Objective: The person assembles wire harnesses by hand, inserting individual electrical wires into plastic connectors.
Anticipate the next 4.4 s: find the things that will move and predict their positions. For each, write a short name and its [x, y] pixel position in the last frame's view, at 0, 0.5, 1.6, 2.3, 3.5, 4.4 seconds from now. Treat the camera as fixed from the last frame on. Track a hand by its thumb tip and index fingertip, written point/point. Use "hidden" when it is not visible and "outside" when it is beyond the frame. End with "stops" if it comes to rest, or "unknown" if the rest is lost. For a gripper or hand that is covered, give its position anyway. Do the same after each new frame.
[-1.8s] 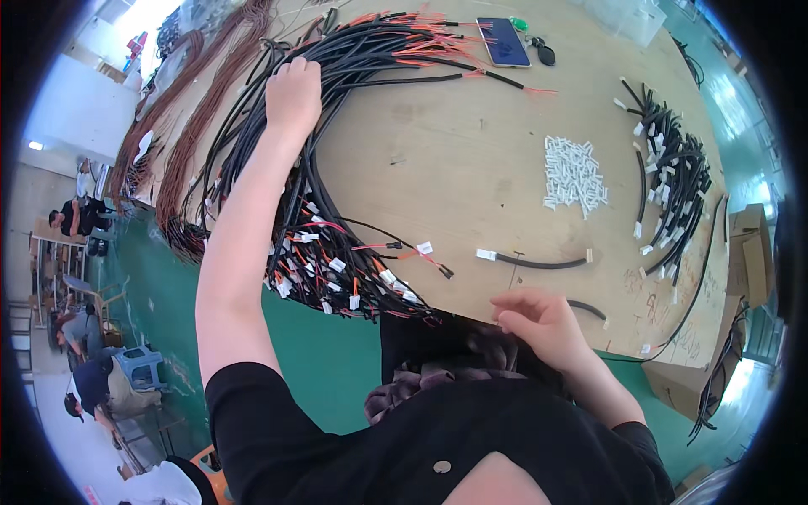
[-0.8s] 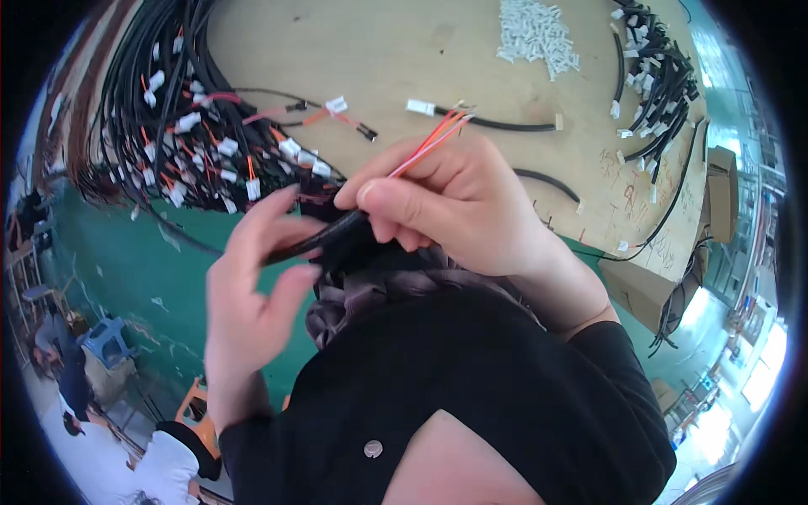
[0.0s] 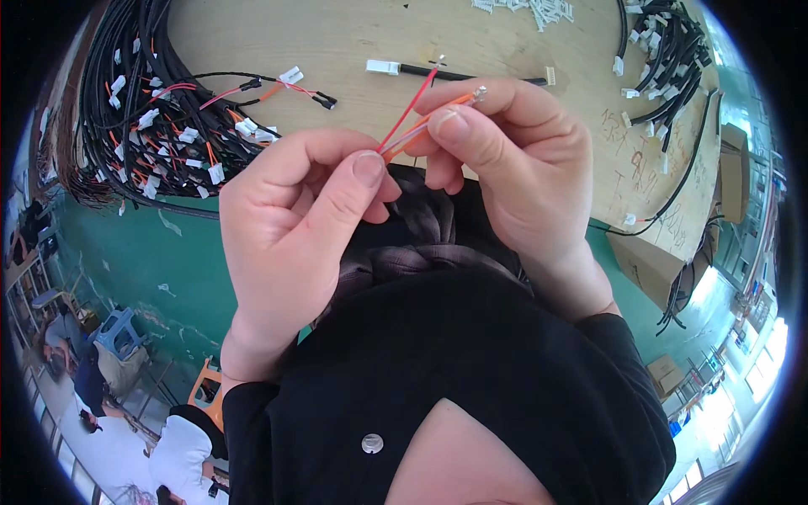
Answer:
long black cable with red and orange wires: [189, 211] [189, 217] [254, 178] [218, 177] [206, 201] [246, 174]
short black cable with white connector: [457, 76] [457, 76] [457, 76] [400, 110] [368, 95] [376, 85]
left hand: [369, 162]/[379, 149] [374, 141]/[389, 137] [428, 129]/[425, 125] [435, 145]/[428, 141] [391, 162]/[390, 140] [426, 136]/[425, 131]
right hand: [445, 116]/[428, 103] [420, 137]/[414, 134] [531, 106]/[525, 93] [472, 135]/[457, 113] [479, 117]/[450, 87] [494, 104]/[475, 72]

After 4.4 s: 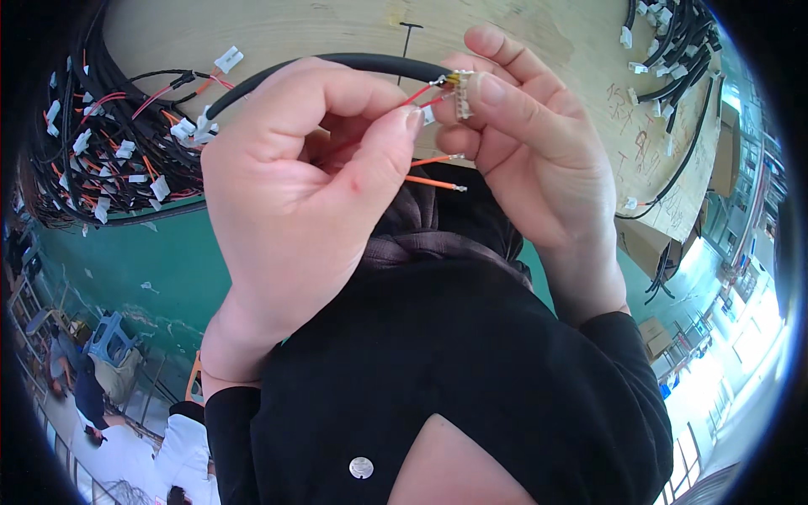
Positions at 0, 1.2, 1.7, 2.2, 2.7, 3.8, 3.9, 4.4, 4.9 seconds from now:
long black cable with red and orange wires: [170, 212] [176, 219] [175, 224] [177, 225] [178, 227] [164, 240] stops
short black cable with white connector: [331, 59] [259, 86] [258, 87] [277, 83] [300, 80] [313, 83] [317, 84] [325, 86] [346, 98]
left hand: [401, 125]/[400, 118] [387, 124]/[391, 121] [389, 129]/[390, 118] [388, 142]/[390, 133] [382, 147]/[387, 134] [376, 172]/[379, 166] [368, 179]/[371, 178] [366, 176]/[368, 178] [359, 181]/[361, 175]
right hand: [494, 80]/[465, 35] [455, 101]/[429, 75] [446, 113]/[425, 95] [451, 116]/[429, 93] [442, 126]/[427, 112] [452, 105]/[418, 93] [451, 107]/[416, 95] [458, 111]/[419, 102] [450, 110]/[414, 103]

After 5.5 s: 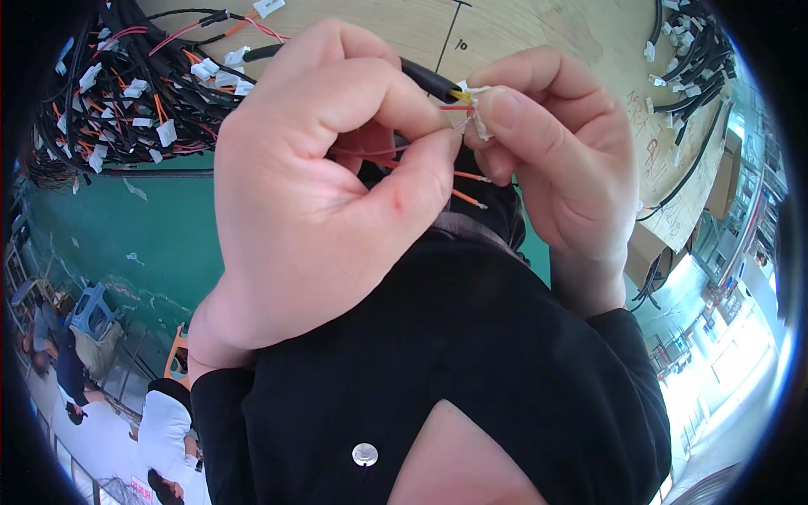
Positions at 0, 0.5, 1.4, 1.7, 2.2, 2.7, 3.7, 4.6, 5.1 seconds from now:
long black cable with red and orange wires: [177, 173] [181, 171] [176, 175] [172, 168] [174, 172] [173, 177] [172, 179] [166, 176] [155, 166]
short black cable with white connector: [410, 71] [425, 72] [410, 54] [407, 59] [403, 68] [402, 71] [413, 45] [396, 56] [401, 95]
left hand: [420, 144]/[424, 142] [433, 135]/[439, 133] [425, 129]/[431, 120] [423, 144]/[436, 127] [415, 147]/[423, 141] [448, 144]/[445, 134] [435, 154]/[437, 113] [447, 154]/[459, 141] [450, 133]/[435, 91]
right hand: [500, 101]/[478, 81] [490, 108]/[474, 91] [518, 73]/[479, 62] [518, 75]/[480, 66] [513, 83]/[475, 71] [490, 117]/[476, 87] [514, 50]/[473, 50] [492, 95]/[482, 66] [480, 113]/[465, 102]

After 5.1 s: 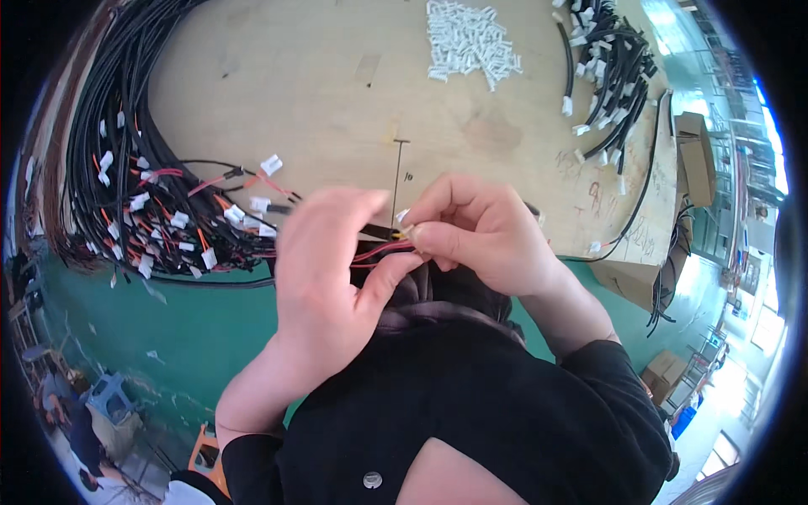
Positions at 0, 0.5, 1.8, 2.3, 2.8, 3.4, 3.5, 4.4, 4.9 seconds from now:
long black cable with red and orange wires: [221, 283] [195, 272] [194, 289] [213, 299] stops
short black cable with white connector: [369, 230] [318, 180] [385, 233] [376, 290] [375, 288] hidden hidden hidden hidden
small white connector clip: hidden [436, 66] hidden [386, 212] [378, 224] [386, 230] [386, 230] [386, 239] [386, 244]
left hand: [402, 249]/[385, 227] [412, 276]/[428, 263] [314, 213]/[350, 170] [341, 225]/[358, 189] [346, 237]/[356, 211] [360, 241]/[361, 220] [361, 240]/[361, 220] [353, 250]/[357, 233] [351, 252]/[352, 234]
right hand: [420, 230]/[410, 224] [448, 71]/[447, 64] [404, 196]/[366, 188] [393, 240]/[380, 186] [389, 254]/[384, 180] [404, 253]/[389, 202] [405, 254]/[390, 201] [402, 262]/[388, 226] [407, 258]/[390, 231]

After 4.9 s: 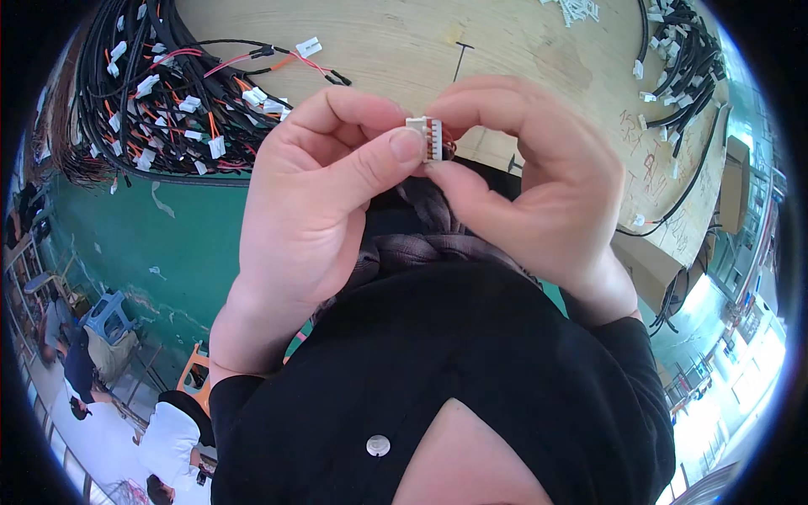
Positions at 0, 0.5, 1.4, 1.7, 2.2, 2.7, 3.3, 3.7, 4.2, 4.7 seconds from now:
long black cable with red and orange wires: [210, 182] [208, 178] [181, 204] [110, 218] hidden hidden hidden hidden hidden hidden
short black cable with white connector: hidden hidden [370, 158] outside hidden hidden hidden hidden hidden hidden
small white connector clip: [437, 139] [432, 140] [455, 103] hidden hidden hidden hidden hidden hidden hidden
left hand: [394, 139]/[397, 118] [398, 141]/[396, 120] [475, 169]/[406, 25] [212, 173]/[206, 155] [38, 144]/[50, 132] unknown
right hand: [458, 164]/[448, 120] [453, 164]/[450, 118] [451, 123]/[431, 26] unknown

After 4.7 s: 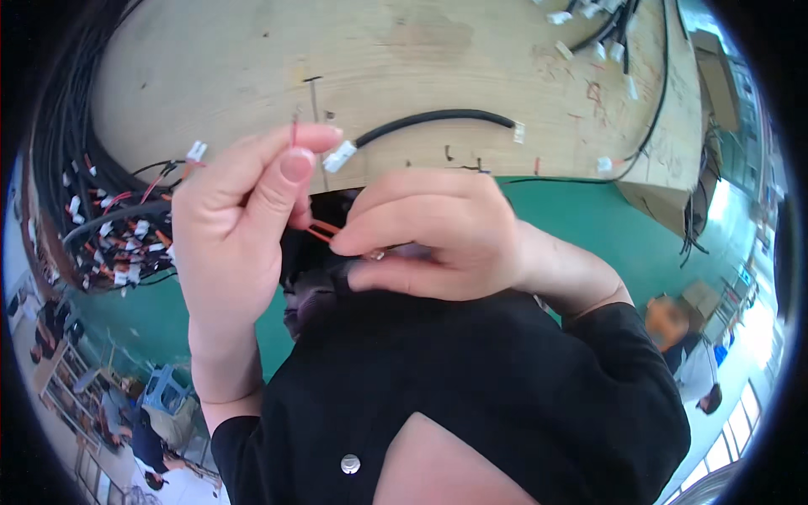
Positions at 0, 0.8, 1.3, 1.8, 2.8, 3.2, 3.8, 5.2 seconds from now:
long black cable with pink and orange wires: [107, 217] [101, 244] [106, 249] [117, 241] [122, 240] [122, 244] [107, 242] [116, 241]
short black cable with white connector: [432, 116] [261, 155] [233, 165] [253, 156] [243, 171] [241, 169] [242, 162] [247, 177]
left hand: [300, 148]/[319, 136] [322, 202]/[331, 207] [283, 197]/[293, 185] [297, 202]/[293, 194] [309, 212]/[300, 208] [313, 209]/[303, 206] [299, 212]/[308, 200] [298, 214]/[295, 209]
right hand: [366, 267]/[347, 228] [369, 164]/[350, 142] [337, 151]/[314, 129] [358, 132]/[319, 124] [347, 173]/[318, 154] [343, 179]/[315, 155] [351, 146]/[320, 118] [344, 162]/[326, 146]

